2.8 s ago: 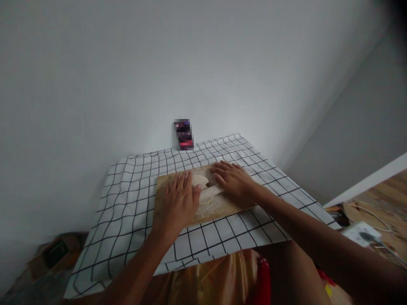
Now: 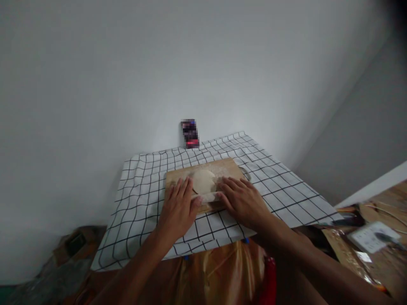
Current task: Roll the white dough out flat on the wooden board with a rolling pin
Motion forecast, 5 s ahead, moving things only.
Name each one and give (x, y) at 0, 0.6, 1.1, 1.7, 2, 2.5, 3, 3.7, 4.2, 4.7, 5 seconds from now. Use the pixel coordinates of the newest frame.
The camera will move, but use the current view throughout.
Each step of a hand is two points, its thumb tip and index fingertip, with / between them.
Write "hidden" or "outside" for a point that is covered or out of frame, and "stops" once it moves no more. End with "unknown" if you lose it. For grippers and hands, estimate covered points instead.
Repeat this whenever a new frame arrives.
wooden rolling pin: (208, 197) (204, 173) (209, 187) (212, 190) (211, 190) (212, 191) (207, 182) (217, 197) (214, 196) (200, 186) (203, 186)
left hand: (201, 198)/(194, 181) (196, 175)/(192, 169) (202, 179)/(195, 172) (203, 184)/(194, 179) (203, 185)/(195, 178) (207, 190)/(194, 176) (199, 172)/(197, 168) (205, 174)/(192, 184) (204, 176)/(197, 176) (195, 165)/(195, 171) (195, 171)/(195, 172)
right hand: (219, 194)/(218, 187) (207, 165)/(212, 169) (215, 173)/(216, 174) (219, 180)/(215, 179) (221, 180)/(225, 183) (220, 177)/(225, 185) (216, 165)/(225, 176) (230, 174)/(236, 186) (229, 174)/(235, 185) (209, 164)/(219, 174) (211, 168)/(219, 179)

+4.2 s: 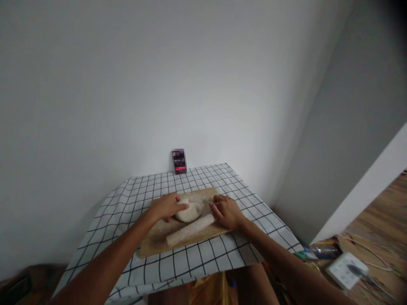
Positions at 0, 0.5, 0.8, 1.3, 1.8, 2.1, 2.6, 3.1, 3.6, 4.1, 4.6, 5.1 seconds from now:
wooden rolling pin: (195, 227) (182, 216) (185, 216) (186, 219) (187, 217) (186, 212) (188, 217) (188, 219) (186, 216) (188, 223) (186, 215) (189, 223)
left hand: (187, 206)/(181, 205) (178, 195)/(179, 201) (179, 201)/(179, 201) (179, 204)/(181, 203) (180, 208)/(179, 204) (176, 203)/(176, 200) (178, 209)/(178, 205) (179, 214)/(178, 210) (174, 204)/(175, 207) (179, 217)/(179, 210) (175, 205)/(175, 206) (181, 217)/(177, 207)
right hand: (209, 205)/(215, 216) (192, 194)/(201, 204) (194, 198)/(201, 208) (197, 203)/(195, 206) (197, 198)/(202, 209) (193, 195)/(196, 199) (195, 203)/(194, 205) (197, 208)/(197, 211) (195, 198)/(195, 203) (198, 210)/(196, 209) unknown

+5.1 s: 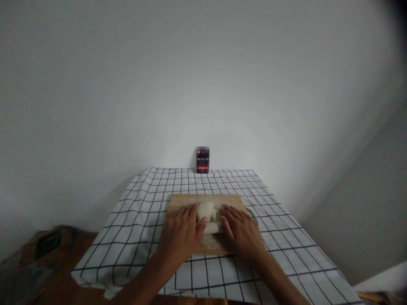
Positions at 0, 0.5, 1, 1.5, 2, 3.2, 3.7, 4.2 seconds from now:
wooden rolling pin: (210, 228) (209, 219) (211, 228) (211, 230) (212, 230) (209, 241) (206, 244) (204, 243)
left hand: (203, 219)/(198, 206) (198, 207)/(198, 209) (203, 220)/(200, 209) (202, 226)/(202, 208) (204, 223)/(202, 205) (201, 223)/(200, 208) (213, 211)/(212, 201) (210, 213)/(223, 208)
right hand: (223, 218)/(217, 213) (220, 204)/(219, 209) (224, 217)/(218, 212) (225, 221)/(219, 214) (224, 220)/(218, 214) (219, 246)/(227, 235) (217, 250)/(226, 236) (217, 250)/(228, 238)

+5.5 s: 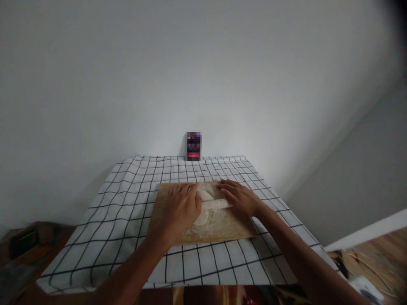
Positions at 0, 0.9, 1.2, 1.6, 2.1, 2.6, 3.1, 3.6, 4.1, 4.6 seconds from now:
wooden rolling pin: (210, 205) (210, 211) (210, 216) (210, 218) (203, 203) (204, 206) (207, 212) (206, 216) (206, 209) (207, 216)
left hand: (198, 195)/(200, 187) (199, 201)/(196, 184) (199, 207)/(198, 187) (198, 208)/(198, 192) (191, 191)/(193, 183) (191, 196)/(192, 189) (195, 206)/(193, 190) (195, 211)/(193, 196) (194, 198)/(192, 187) (196, 209)/(193, 193)
right hand: (222, 191)/(216, 187) (225, 195)/(219, 191) (225, 211)/(226, 205) (221, 223)/(233, 215) (217, 196)/(225, 202) (219, 193)/(219, 196) (222, 204)/(218, 201) (217, 215)/(220, 206) (219, 196)/(218, 196) (224, 210)/(221, 202)

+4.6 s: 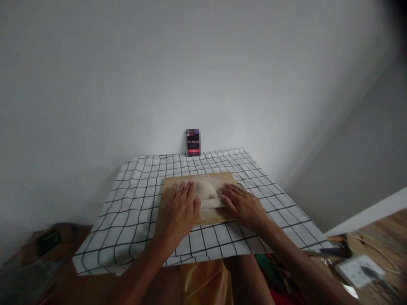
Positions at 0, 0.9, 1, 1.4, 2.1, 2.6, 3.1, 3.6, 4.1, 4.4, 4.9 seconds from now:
wooden rolling pin: (209, 203) (209, 204) (210, 206) (206, 196) (210, 205) (207, 208) (207, 198) (206, 202) (204, 207) (204, 211) (202, 211)
left hand: (198, 197)/(195, 184) (198, 199)/(195, 185) (198, 202)/(196, 188) (195, 190)/(194, 180) (199, 201)/(196, 185) (188, 207)/(190, 192) (203, 174)/(204, 172) (204, 176)/(205, 173) (196, 185)/(199, 178) (190, 192)/(193, 184) (185, 197)/(189, 190)
right hand: (223, 197)/(220, 191) (224, 198)/(221, 193) (225, 202)/(222, 195) (218, 184)/(219, 187) (222, 199)/(221, 195) (225, 212)/(228, 208) (223, 204)/(228, 210) (223, 209)/(216, 200) (224, 219)/(215, 206) (222, 221)/(216, 210) (219, 221)/(217, 211)

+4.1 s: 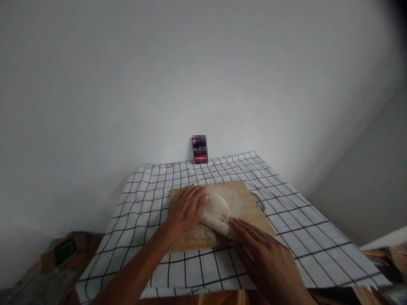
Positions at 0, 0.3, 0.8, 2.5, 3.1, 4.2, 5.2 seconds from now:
wooden rolling pin: (216, 224) (216, 228) (213, 228) (215, 216) (210, 222) (246, 156) (216, 170)
white dough: (216, 209) (216, 209) (216, 209) (216, 209) (216, 209) (213, 209) (206, 204)
left hand: (205, 197)/(208, 189) (199, 206)/(202, 195) (194, 211)/(197, 203) (214, 186)/(219, 186) (203, 194)/(209, 188) (223, 208)/(214, 194) (204, 175)/(205, 178)
right hand: (240, 240)/(228, 224) (237, 242)/(230, 227) (234, 242)/(231, 228) (232, 240)/(219, 219) (228, 245)/(214, 227) (246, 169)/(242, 172) (228, 167)/(234, 184)

